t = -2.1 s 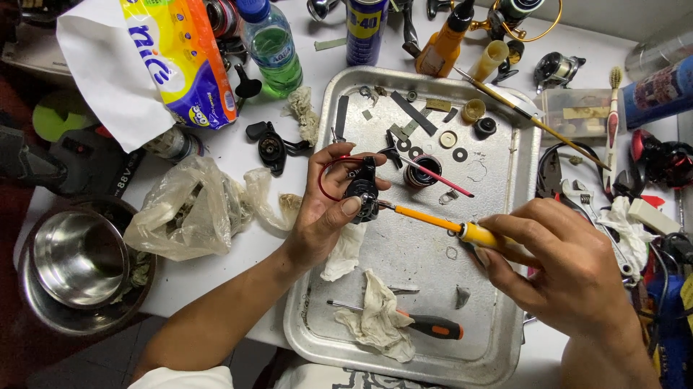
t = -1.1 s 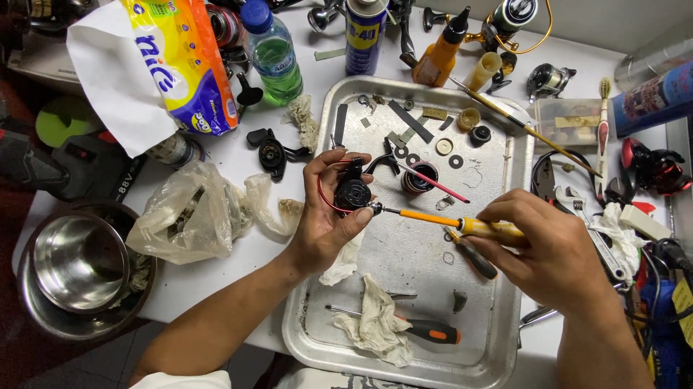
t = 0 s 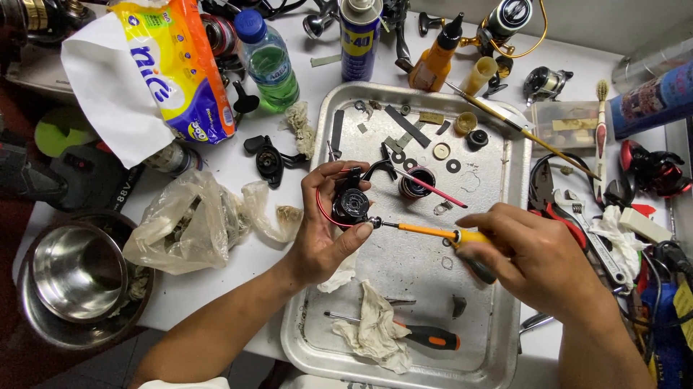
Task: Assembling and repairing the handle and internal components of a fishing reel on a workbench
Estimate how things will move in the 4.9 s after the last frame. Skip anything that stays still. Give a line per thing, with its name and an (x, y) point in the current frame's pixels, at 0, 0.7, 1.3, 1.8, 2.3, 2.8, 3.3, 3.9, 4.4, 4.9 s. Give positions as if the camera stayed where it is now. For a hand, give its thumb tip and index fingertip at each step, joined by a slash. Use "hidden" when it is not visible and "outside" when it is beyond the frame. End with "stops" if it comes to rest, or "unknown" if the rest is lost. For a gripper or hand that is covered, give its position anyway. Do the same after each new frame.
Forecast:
black reel rotor with red bail wire: (349, 202) (349, 205) (353, 207) (356, 212) (360, 215) (361, 211) stops
yellow screwdriver: (455, 236) (457, 238) (460, 238) (463, 243) (463, 247) (461, 246) stops
left hand: (365, 228)/(344, 170) (366, 230)/(344, 173) (367, 231)/(348, 185) (368, 238)/(353, 195) (370, 239)/(355, 193) (374, 239)/(344, 170) (373, 242)/(337, 168) (370, 241)/(338, 164) (372, 240)/(345, 167) (371, 239)/(345, 170)
right hand: (463, 249)/(462, 228) (459, 257)/(474, 238) (465, 251)/(465, 235) (472, 250)/(463, 235) (465, 261)/(459, 233) (453, 274)/(462, 234) (452, 270)/(469, 234) (458, 256)/(459, 236) (464, 247)/(463, 237) (457, 255)/(453, 235)

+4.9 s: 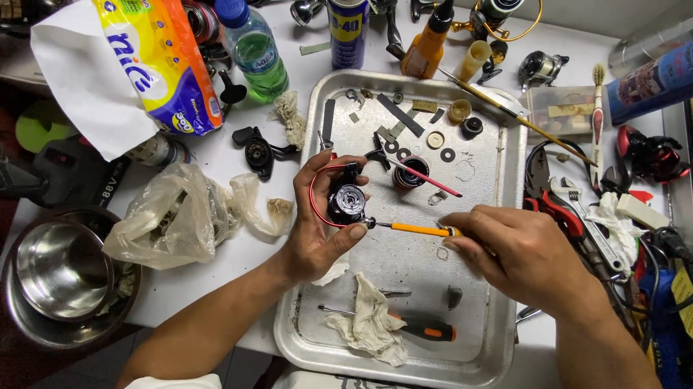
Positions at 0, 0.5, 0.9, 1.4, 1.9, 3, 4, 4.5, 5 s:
black reel rotor with red bail wire: (345, 199) (345, 201) (344, 202) (345, 206) (347, 204) (351, 207) (377, 180) (399, 155) (390, 157)
yellow screwdriver: (449, 232) (449, 237) (449, 237) (448, 241) (451, 234) (457, 235) (486, 234) (502, 215) (487, 219)
left hand: (360, 229)/(332, 158) (360, 229)/(333, 160) (359, 230)/(332, 161) (361, 233)/(333, 162) (362, 231)/(340, 195) (359, 230)/(342, 197) (387, 210)/(371, 163) (409, 184)/(393, 143) (402, 182)/(381, 141)
right hand: (450, 244)/(446, 224) (438, 262)/(442, 223) (448, 245)/(442, 227) (450, 245)/(442, 229) (447, 245)/(441, 223) (447, 251)/(450, 223) (478, 245)/(480, 222) (488, 225)/(492, 206) (478, 222)/(468, 214)

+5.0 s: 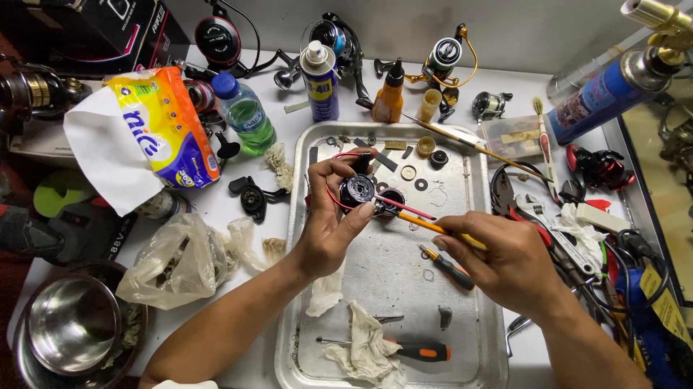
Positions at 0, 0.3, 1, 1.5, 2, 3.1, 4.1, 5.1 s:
black reel rotor with red bail wire: (356, 187) (356, 187) (365, 198) (353, 192) (370, 224) (380, 236) (380, 236) (395, 241)
yellow screwdriver: (444, 230) (441, 229) (466, 229) (405, 276) (400, 282) stops
left hand: (369, 206)/(348, 175) (365, 204)/(347, 173) (350, 187)/(354, 156) (343, 196)/(345, 149) (395, 256)/(375, 182) (406, 263)/(386, 193) (407, 263)/(388, 194) (419, 269)/(402, 212)
right hand: (440, 235)/(431, 229) (438, 233)/(433, 229) (462, 245)/(458, 223) (405, 288)/(407, 276) (419, 266)/(421, 238) (424, 268)/(424, 260) (423, 268)/(425, 257) (425, 241)/(412, 220)

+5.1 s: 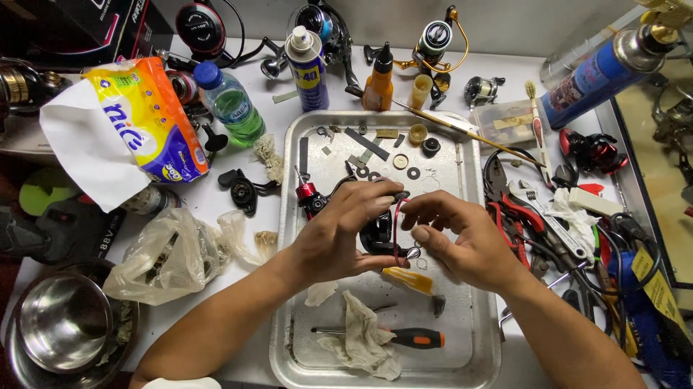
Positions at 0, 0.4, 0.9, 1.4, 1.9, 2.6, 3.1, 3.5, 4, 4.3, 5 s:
black reel rotor with red bail wire: (383, 229) (385, 219) (396, 203) (399, 204) (389, 205) (391, 202) (392, 209) (389, 206) stops
left hand: (409, 258)/(390, 200) (412, 249)/(390, 183) (398, 229)/(391, 180) (394, 227)/(390, 184) (400, 227)/(390, 194) (396, 218)/(376, 179) (403, 232)/(379, 173) (399, 221)/(366, 161) (405, 232)/(370, 157) (398, 223)/(360, 157) (396, 226)/(360, 158)
right hand: (415, 229)/(402, 208) (407, 232)/(395, 207) (434, 214)/(423, 206) (441, 190)/(427, 189) (420, 217)/(427, 192) (435, 185)/(421, 190) (433, 192)/(433, 174) (413, 217)/(420, 184) (430, 185)/(420, 184) (394, 238)/(410, 185) (439, 186)/(421, 178)

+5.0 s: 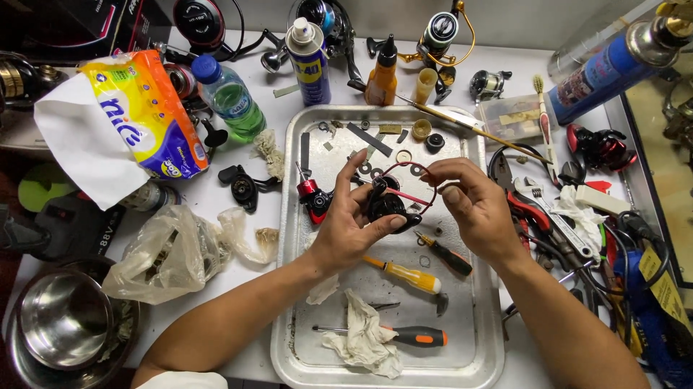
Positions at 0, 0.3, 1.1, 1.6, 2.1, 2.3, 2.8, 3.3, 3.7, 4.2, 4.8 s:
right hand: (444, 185)/(425, 176) (393, 250)/(412, 188) (405, 237)/(421, 189) (426, 186)/(430, 172) (395, 239)/(413, 191) (430, 193)/(434, 173) (395, 241)/(412, 197) (443, 193)/(426, 184) (390, 252)/(408, 206) (441, 187)/(426, 184) (436, 183)/(435, 168)

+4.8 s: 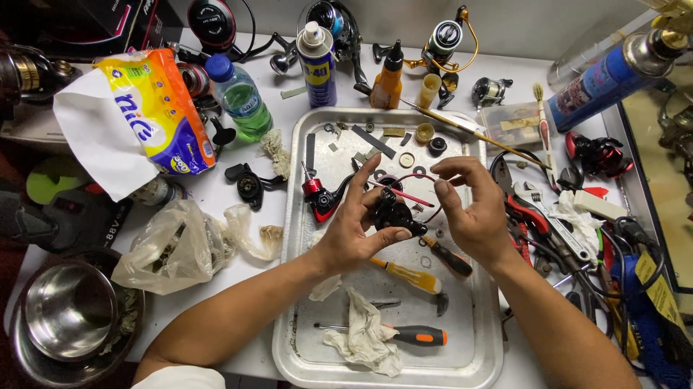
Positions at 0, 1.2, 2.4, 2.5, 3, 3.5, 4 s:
left hand: (405, 228)/(372, 152) (403, 227)/(369, 152) (399, 225)/(368, 149) (397, 221)/(366, 151) (401, 231)/(371, 151) (398, 225)/(367, 148) (386, 214)/(360, 145)
right hand: (439, 182)/(438, 168) (445, 183)/(424, 185) (435, 193)/(424, 189) (421, 214)/(420, 193) (441, 183)/(430, 184) (432, 204)/(415, 190) (412, 226)/(412, 202)

